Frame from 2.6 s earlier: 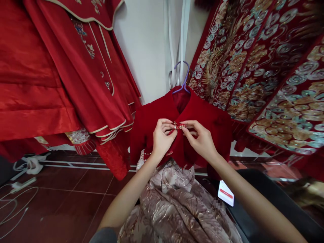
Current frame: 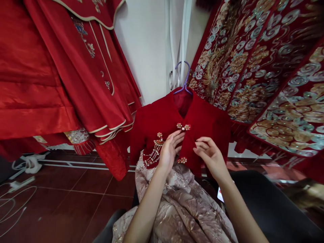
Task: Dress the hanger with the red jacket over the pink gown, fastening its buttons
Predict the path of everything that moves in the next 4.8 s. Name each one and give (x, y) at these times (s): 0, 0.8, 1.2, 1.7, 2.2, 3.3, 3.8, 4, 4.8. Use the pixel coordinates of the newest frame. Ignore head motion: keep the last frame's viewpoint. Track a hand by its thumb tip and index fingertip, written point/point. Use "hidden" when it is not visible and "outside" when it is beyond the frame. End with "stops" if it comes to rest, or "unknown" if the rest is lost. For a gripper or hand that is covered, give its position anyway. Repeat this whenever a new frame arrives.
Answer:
left hand: (173, 136)/(181, 132) (165, 143)/(162, 140) (162, 142)/(160, 139) (163, 140)/(160, 136) (162, 140)/(161, 136) (156, 156)/(144, 147) (156, 156)/(146, 146) (157, 157)/(148, 148) (160, 156)/(157, 152)
right hand: (195, 148)/(198, 142) (170, 158)/(173, 155) (168, 142)/(167, 138) (167, 137)/(166, 135) (166, 137)/(165, 134) (178, 158)/(179, 153) (175, 162)/(175, 161) (169, 164)/(169, 162) (164, 153)/(163, 152)

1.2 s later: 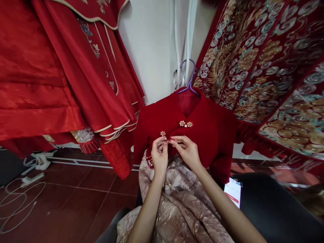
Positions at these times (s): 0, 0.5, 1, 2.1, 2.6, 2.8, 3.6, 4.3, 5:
left hand: (166, 142)/(164, 139) (167, 140)/(164, 136) (167, 140)/(166, 136) (160, 156)/(148, 146) (161, 156)/(150, 146) (162, 157)/(152, 147) (164, 156)/(162, 152) stops
right hand: (173, 142)/(171, 138) (172, 137)/(170, 135) (171, 137)/(169, 134) (183, 159)/(183, 153) (179, 163)/(179, 161) (173, 164)/(174, 163) (168, 153)/(167, 152) (167, 151)/(167, 152) (171, 156)/(170, 152)

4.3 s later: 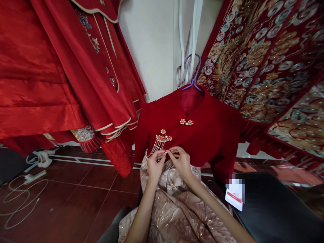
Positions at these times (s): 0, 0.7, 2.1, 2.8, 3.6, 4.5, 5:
red jacket with floral buttons: (190, 132) (190, 131) (191, 131) (191, 132) (211, 132) (200, 137) (197, 111)
left hand: (165, 154)/(166, 152) (164, 155)/(165, 151) (168, 138)/(167, 135) (167, 136)/(167, 135) (192, 126)/(191, 125) (160, 115)/(163, 101) (145, 109)/(146, 109)
right hand: (170, 151)/(170, 151) (174, 155)/(172, 151) (180, 167)/(178, 164) (181, 168)/(180, 165) (222, 177)/(218, 176) (194, 113)/(214, 93) (241, 114)/(238, 111)

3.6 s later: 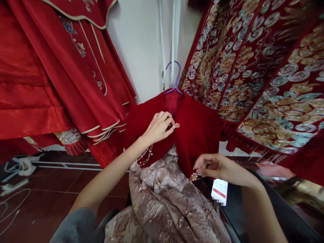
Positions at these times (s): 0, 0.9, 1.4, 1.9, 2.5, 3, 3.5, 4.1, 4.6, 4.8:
red jacket with floral buttons: (184, 132) (170, 136) (173, 113) (139, 159) (135, 159) stops
pink brocade gown: (167, 194) (167, 194) (167, 194) (167, 194) (157, 180) (160, 181) (164, 182) stops
purple wire hanger: (175, 88) (175, 88) (175, 88) (175, 88) (175, 101) (177, 103) (175, 101) (173, 106) (173, 105) (174, 104)
left hand: (174, 127)/(174, 127) (146, 117)/(149, 104) (132, 112)/(134, 112) (142, 156)/(143, 152) (145, 107)/(147, 108) (129, 117)/(130, 122) (153, 118)/(156, 119) (143, 114)/(146, 117) (145, 114)/(147, 117) (149, 117)/(152, 120)
right hand: (198, 172)/(196, 172) (177, 115)/(192, 97) (220, 115)/(217, 113) (199, 151)/(200, 148) (210, 110)/(208, 110) (223, 123)/(223, 122) (215, 136)/(215, 135) (226, 133)/(225, 131) (227, 128)/(225, 126) (214, 112)/(212, 112)

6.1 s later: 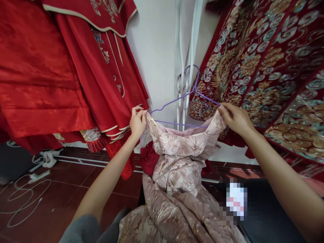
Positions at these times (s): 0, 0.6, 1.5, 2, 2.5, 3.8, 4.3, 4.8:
red jacket with floral buttons: (149, 159) (149, 159) (149, 159) (151, 157) (149, 146) (208, 120) (205, 128) (204, 132)
pink brocade gown: (180, 182) (182, 183) (180, 197) stops
purple wire hanger: (194, 104) (195, 104) (193, 91) stops
left hand: (146, 111)/(148, 114) (142, 118)/(145, 122) (153, 128)/(152, 131) (152, 145)/(150, 144) (152, 126)/(151, 128) (154, 115)/(153, 112) (181, 126)/(183, 121) (184, 129)/(181, 127)
right hand: (220, 110)/(217, 107) (220, 109)/(217, 107) (220, 131)/(213, 131) unknown

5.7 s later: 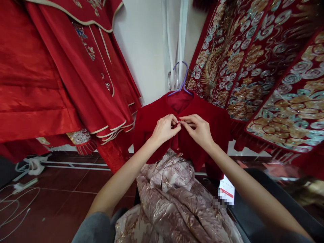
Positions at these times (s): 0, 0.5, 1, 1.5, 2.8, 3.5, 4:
left hand: (179, 126)/(178, 124) (178, 124)/(178, 124) (178, 124)/(179, 125) (179, 128)/(179, 124) (163, 140)/(163, 139) (162, 138)/(158, 134) (160, 138)/(159, 135)
right hand: (183, 123)/(179, 120) (181, 123)/(180, 120) (181, 124)/(180, 121) (179, 142)/(189, 129) (164, 150)/(167, 144) (164, 137)/(167, 137) (163, 135)/(165, 135)

